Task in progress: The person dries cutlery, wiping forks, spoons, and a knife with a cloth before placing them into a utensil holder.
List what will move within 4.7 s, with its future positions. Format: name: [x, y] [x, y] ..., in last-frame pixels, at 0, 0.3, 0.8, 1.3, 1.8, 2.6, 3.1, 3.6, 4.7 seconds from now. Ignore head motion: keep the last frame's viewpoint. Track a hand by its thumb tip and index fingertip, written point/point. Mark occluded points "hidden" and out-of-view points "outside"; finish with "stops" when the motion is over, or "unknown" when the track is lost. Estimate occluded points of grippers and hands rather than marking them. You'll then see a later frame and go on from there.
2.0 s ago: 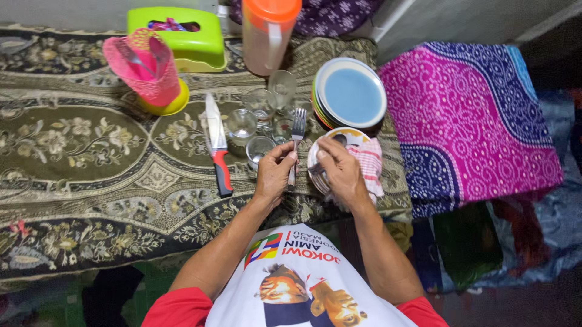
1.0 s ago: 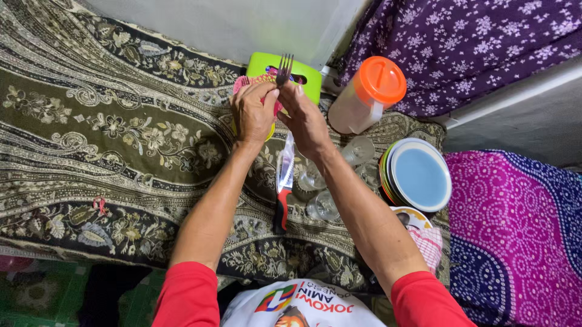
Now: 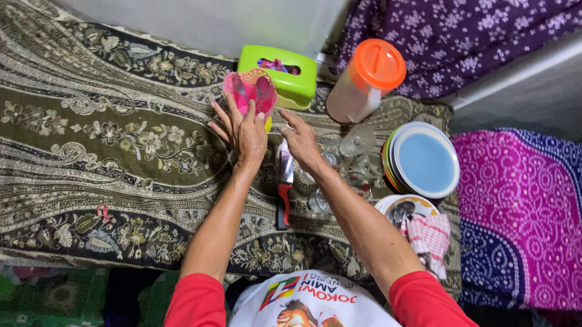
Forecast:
red and white checkered cloth: [429, 240] [429, 240] [429, 240] [421, 232] [421, 241] [453, 275] [452, 274] [438, 251] [328, 192]
left hand: [262, 116]/[254, 101] [303, 140]/[299, 120] [389, 210]/[396, 195] [404, 236]/[413, 225] [407, 238]/[407, 222] [467, 287]/[464, 249] [449, 271]/[445, 254] [438, 258]/[438, 241] [282, 175]/[273, 162]
right hand: [285, 131]/[282, 111] [322, 141]/[321, 126] [415, 202]/[416, 186] [410, 243]/[441, 224] [442, 251]/[453, 235] [480, 284]/[471, 265] [483, 282]/[504, 258] [445, 259]/[465, 235] [329, 197]/[334, 169]

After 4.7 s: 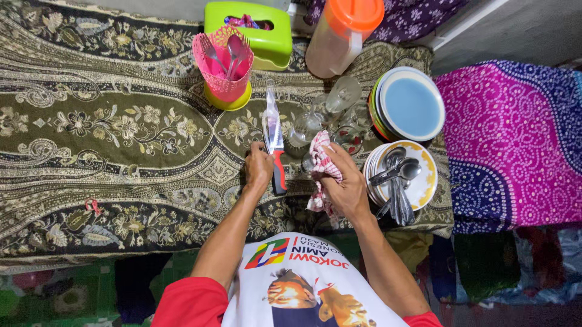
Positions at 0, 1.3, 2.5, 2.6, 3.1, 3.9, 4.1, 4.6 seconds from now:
red and white checkered cloth: [321, 171] [330, 168] [331, 169] [326, 176] [352, 161] [379, 153] [333, 184] [364, 153]
clear plastic knife: [266, 134] [283, 160] [311, 149] [312, 152] [310, 189] [303, 158] [312, 149] [311, 184]
left hand: [272, 157]/[261, 145] [253, 148]/[253, 139] [309, 179]/[313, 153] [314, 180]/[322, 162] [309, 201]/[318, 164] [298, 177]/[287, 147] [302, 179]/[301, 149] [309, 190]/[308, 156]
right hand: [324, 177]/[325, 148] [325, 181]/[328, 143] [336, 185]/[328, 167] [325, 188]/[312, 176] [343, 173]/[339, 159] [367, 171]/[372, 148] [333, 194]/[320, 186] [359, 166]/[353, 149]

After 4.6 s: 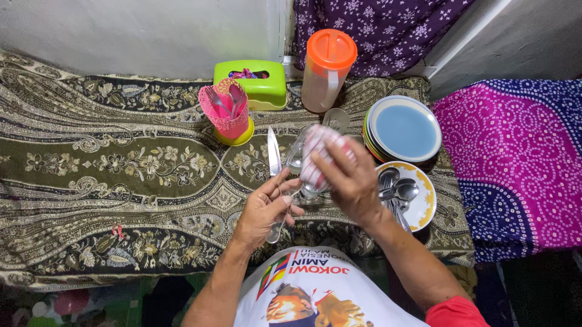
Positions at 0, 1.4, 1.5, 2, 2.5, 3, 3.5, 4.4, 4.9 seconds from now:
red and white checkered cloth: [321, 154] [308, 163] [308, 157] [295, 176] [324, 147] [297, 170] [298, 165] [288, 181] [319, 135]
clear plastic knife: [290, 193] [291, 206] [294, 200] [293, 187] [296, 189] [291, 182] [292, 173] [291, 162] [296, 185]
left hand: [289, 199]/[289, 169] [297, 201]/[299, 172] [299, 203]/[301, 173] [293, 200]/[295, 170] [293, 206]/[293, 173] [283, 185]/[295, 165] [260, 177]/[293, 160] [253, 178]/[287, 160] [296, 217]/[298, 174]
right hand: [329, 171]/[315, 153] [301, 197]/[304, 163] [305, 182]/[304, 161] [297, 204]/[291, 183] [324, 171]/[326, 148] [293, 200]/[291, 172] [293, 192]/[293, 166] [290, 208]/[280, 189] [315, 160]/[315, 137]

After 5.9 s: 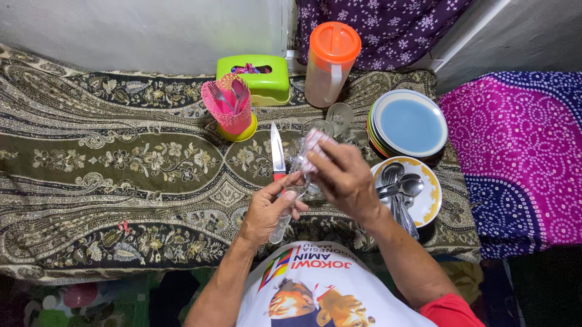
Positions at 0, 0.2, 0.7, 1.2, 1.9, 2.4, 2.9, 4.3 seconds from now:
red and white checkered cloth: [315, 149] [314, 154] [342, 137] [284, 183] [300, 163] [303, 194] [326, 190] [264, 179]
clear plastic knife: [295, 193] [292, 189] [295, 184] [289, 162] [298, 203] [299, 200] [320, 213] [245, 143]
left hand: [292, 193]/[300, 176] [288, 192]/[290, 166] [288, 196]/[290, 169] [267, 170]/[285, 153] [298, 203]/[299, 173] [290, 198]/[294, 174] [301, 195]/[306, 171] [250, 159]/[245, 138]
right hand: [310, 175]/[310, 153] [309, 181]/[313, 159] [340, 157]/[343, 133] [289, 210]/[275, 189] [298, 186]/[296, 163] [303, 213]/[302, 189] [324, 207]/[325, 183] [269, 207]/[258, 185]

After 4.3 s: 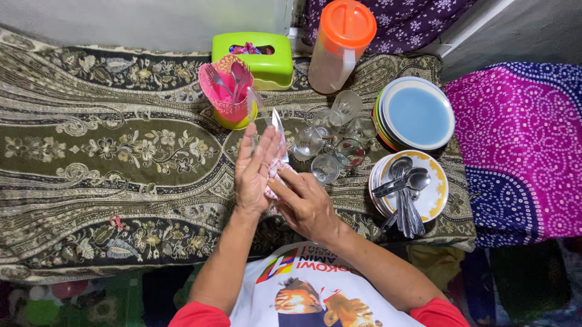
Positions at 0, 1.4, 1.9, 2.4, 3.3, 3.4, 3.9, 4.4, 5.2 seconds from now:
red and white checkered cloth: [276, 174] [275, 109] [280, 180] [267, 164] [278, 127] [281, 117] [272, 64] [270, 84] [280, 87]
clear plastic knife: [255, 132] [269, 161] [232, 127] [242, 119] [255, 93] [253, 83] [237, 35] [239, 55] [239, 55]
left hand: [259, 150]/[253, 126] [258, 149]/[265, 136] [215, 130]/[215, 127] [235, 135]/[231, 132] [244, 109]/[245, 92] [241, 99]/[239, 81] [221, 41]/[221, 34] [227, 62]/[223, 58] [265, 88]/[268, 81]
right hand: [279, 204]/[271, 182] [276, 120]/[274, 96] [276, 158]/[281, 130] [268, 133]/[264, 119] [278, 101]/[272, 91] [277, 87]/[270, 78] [265, 26]/[267, 9] [268, 53]/[270, 44] [280, 59]/[280, 51]

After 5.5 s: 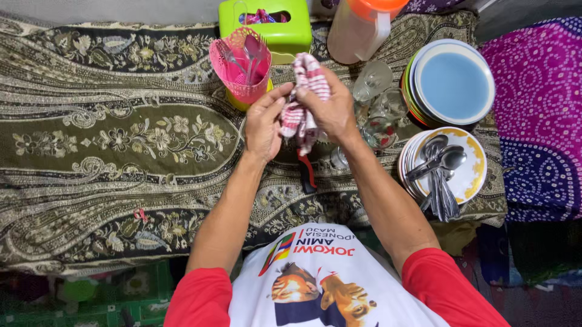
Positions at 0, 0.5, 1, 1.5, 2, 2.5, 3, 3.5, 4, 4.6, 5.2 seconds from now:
red and white checkered cloth: [305, 100] [368, 140] [389, 172] [370, 176] [404, 158] [418, 156] [405, 157] [435, 150] [428, 141] [422, 174] [424, 139]
kitchen knife with red and black handle: [304, 154] [304, 150] [297, 153] [343, 182] [365, 208] [366, 208] [365, 208] [354, 193] [366, 212] [352, 189] [364, 206]
left hand: [282, 102]/[291, 90] [316, 173]/[299, 153] [298, 163]/[288, 148] [337, 208]/[335, 189] [349, 245]/[348, 213] [347, 247]/[346, 215] [345, 246]/[346, 218] [336, 234]/[335, 204] [345, 252]/[348, 220] [333, 215]/[317, 178] [347, 233]/[342, 199]
right hand: [302, 92]/[308, 68] [369, 128]/[372, 111] [392, 162]/[389, 143] [372, 200]/[369, 178] [399, 176]/[401, 158] [410, 185]/[411, 160] [401, 184]/[402, 159] [430, 185]/[436, 165] [413, 176]/[424, 149] [424, 206]/[427, 178] [414, 171]/[419, 145]

